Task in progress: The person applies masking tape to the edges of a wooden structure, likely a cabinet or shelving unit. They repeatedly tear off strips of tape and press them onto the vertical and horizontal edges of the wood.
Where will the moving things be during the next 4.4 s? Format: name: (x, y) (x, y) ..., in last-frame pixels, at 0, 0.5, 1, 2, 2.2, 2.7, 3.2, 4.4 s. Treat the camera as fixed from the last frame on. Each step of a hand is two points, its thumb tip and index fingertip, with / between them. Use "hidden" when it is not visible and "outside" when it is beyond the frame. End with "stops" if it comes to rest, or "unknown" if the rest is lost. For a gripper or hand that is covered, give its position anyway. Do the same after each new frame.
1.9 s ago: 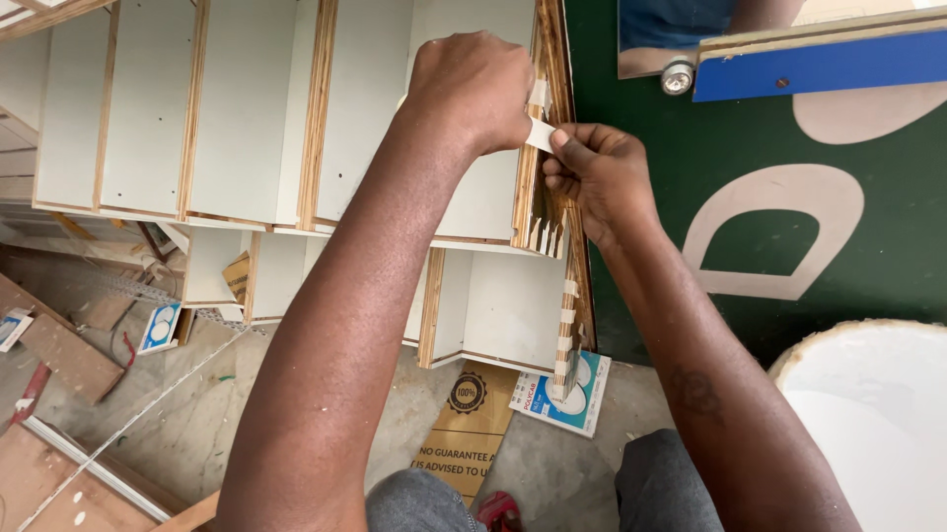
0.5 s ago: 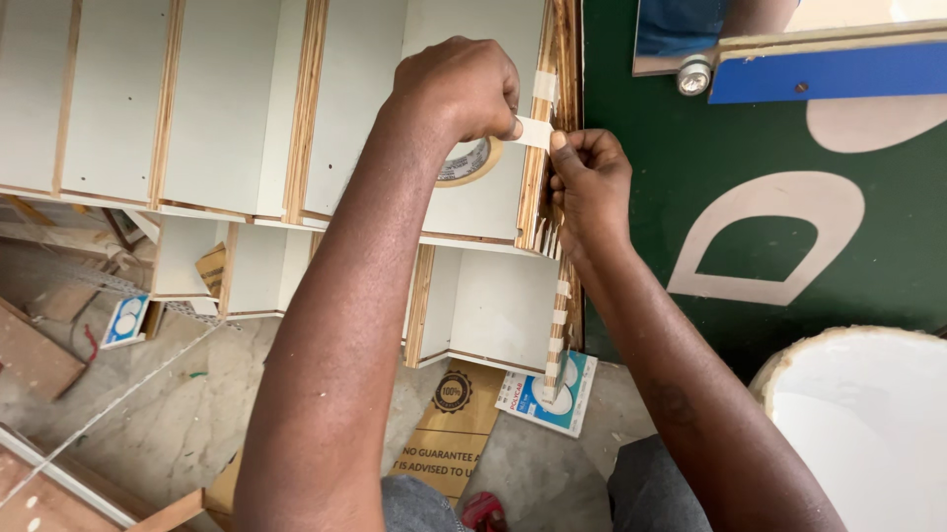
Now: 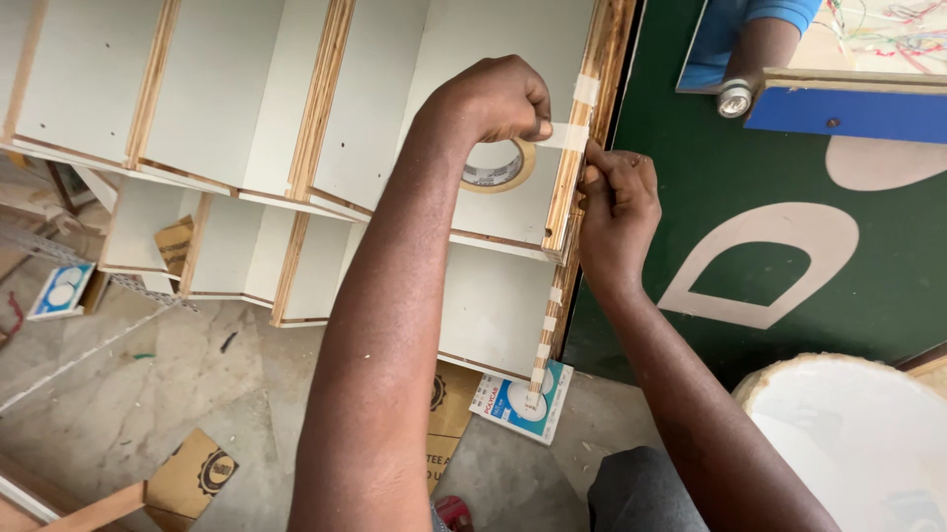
roll of masking tape: (496, 158) (508, 167) (522, 174) (451, 298) (469, 299) (475, 295) (515, 210) (486, 203)
left hand: (548, 136)/(542, 129) (555, 137)/(550, 132) (553, 137)/(551, 137) (437, 268)/(443, 259) (455, 271)/(466, 249) (499, 309)/(483, 229) (537, 229)/(542, 190) (534, 183)/(519, 180)
right hand: (594, 168)/(587, 147) (595, 112)/(604, 121) (566, 125)/(610, 97) (585, 141)/(583, 162) (582, 161)/(586, 167) (498, 286)/(510, 261) (574, 205)/(576, 190) (575, 186)/(586, 191)

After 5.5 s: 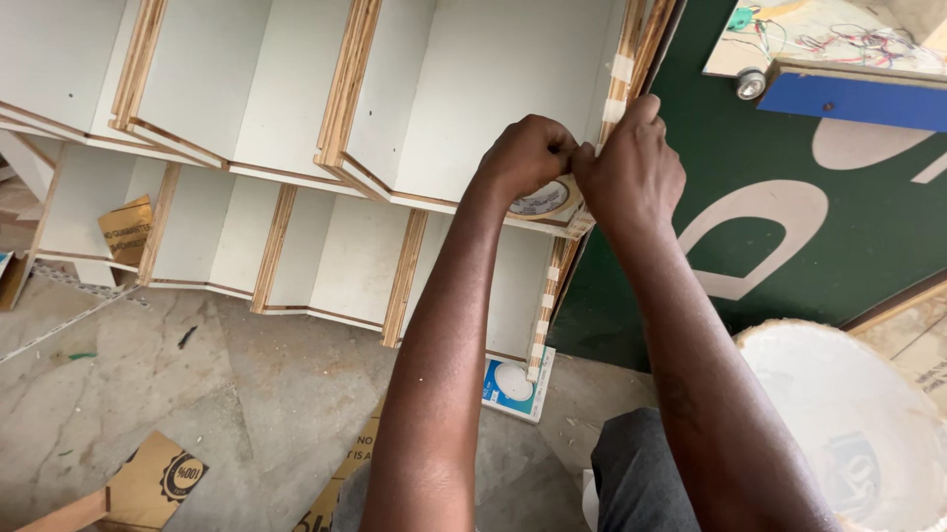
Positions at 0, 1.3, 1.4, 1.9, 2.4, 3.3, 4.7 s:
roll of masking tape: (543, 195) (450, 305) (456, 300) (531, 313) (561, 321) hidden hidden
left hand: (574, 160)/(568, 165) (436, 275)/(433, 270) (441, 281)/(438, 274) (544, 319)/(544, 286) (594, 338)/(596, 285) (598, 193)/(583, 185) (565, 194)/(552, 193)
right hand: (587, 151)/(632, 129) (621, 139)/(623, 149) (615, 148)/(614, 160) (571, 312)/(574, 286) (594, 305)/(596, 307) (627, 204)/(621, 216) (611, 192)/(607, 217)

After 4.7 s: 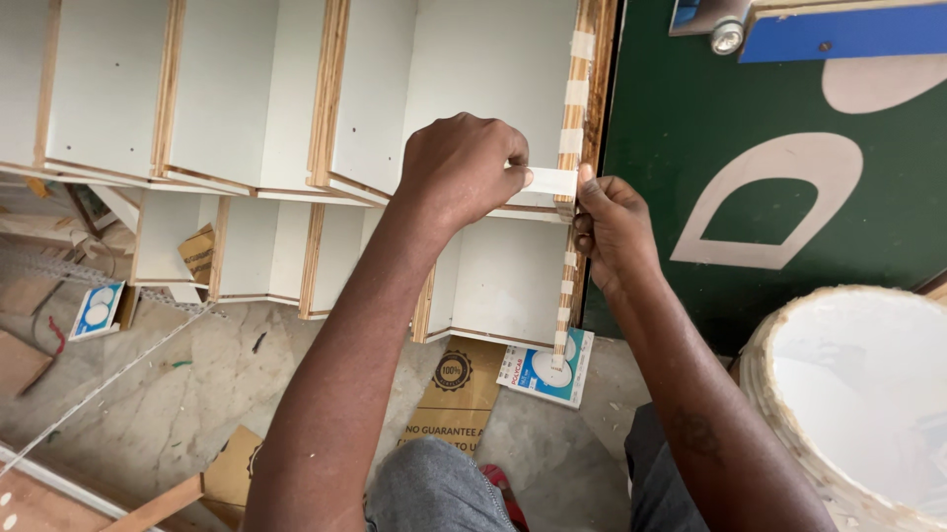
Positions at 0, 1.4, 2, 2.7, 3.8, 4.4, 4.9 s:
roll of masking tape: hidden hidden (456, 304) (443, 355) (464, 340) (470, 348) (471, 346)
left hand: (525, 179)/(514, 179) (519, 203)/(519, 199) (445, 283)/(444, 279) (414, 328)/(416, 320) (438, 308)/(442, 306) (442, 314)/(445, 312) (444, 314)/(446, 310)
right hand: (585, 168)/(586, 195) (546, 180)/(579, 172) (552, 184)/(582, 180) (586, 216)/(573, 153) (599, 150)/(588, 94) (599, 186)/(590, 127) (613, 186)/(603, 124)

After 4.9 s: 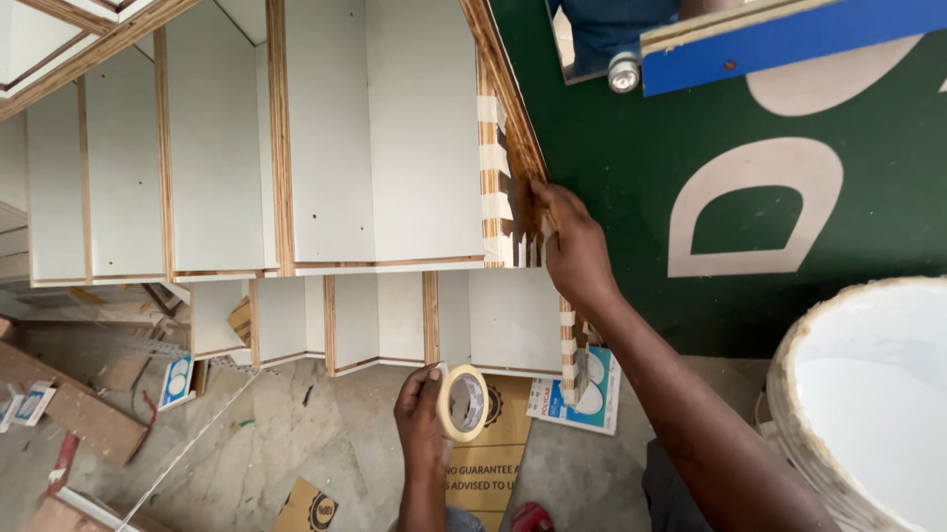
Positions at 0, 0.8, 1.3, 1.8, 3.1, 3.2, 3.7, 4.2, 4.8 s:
roll of masking tape: (465, 402) (465, 401) (459, 378) (453, 188) hidden hidden hidden hidden hidden
left hand: (433, 374)/(437, 368) (441, 373)/(445, 365) (449, 359)/(436, 338) (450, 177)/(451, 150) (481, 137)/(482, 124) (481, 138)/(492, 131) (479, 141)/(497, 157) (481, 138)/(486, 127) (483, 140)/(484, 127)
right hand: (562, 235)/(536, 178) (552, 221)/(518, 166) (544, 234)/(521, 177) (545, 227)/(510, 168) (535, 185)/(504, 127) (534, 187)/(503, 125) (543, 226)/(511, 182) (515, 211)/(521, 192) (578, 253)/(571, 222)

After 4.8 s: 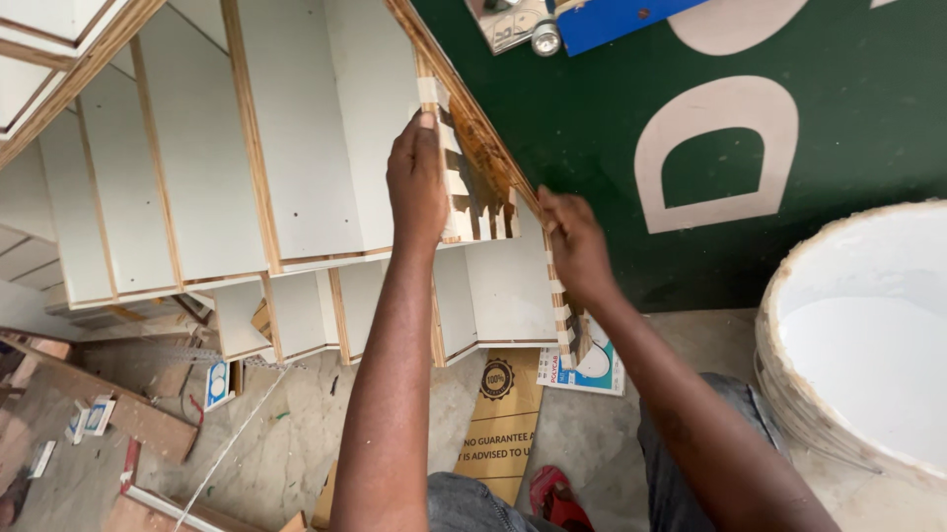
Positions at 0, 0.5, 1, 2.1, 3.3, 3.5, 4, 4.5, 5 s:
right hand: (550, 221)/(539, 191) (541, 249)/(514, 200) (534, 265)/(500, 219) (524, 263)/(488, 215) (535, 222)/(514, 184) (511, 221)/(490, 182) (511, 205)/(481, 159) (513, 199)/(486, 152) (527, 213)/(494, 167)

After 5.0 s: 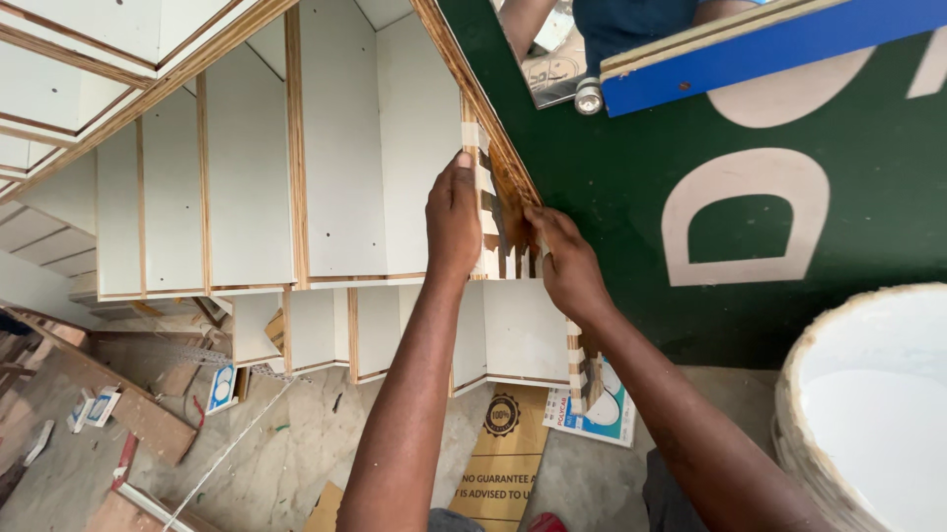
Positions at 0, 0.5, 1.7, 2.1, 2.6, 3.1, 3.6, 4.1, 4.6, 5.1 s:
right hand: (556, 254)/(528, 208) (538, 247)/(515, 191) (540, 236)/(516, 191) (539, 262)/(504, 212) (615, 277)/(613, 258) (575, 334)/(574, 315) (582, 335)/(576, 312) (580, 335)/(581, 317) (577, 339)/(580, 327) (586, 388)/(577, 373)

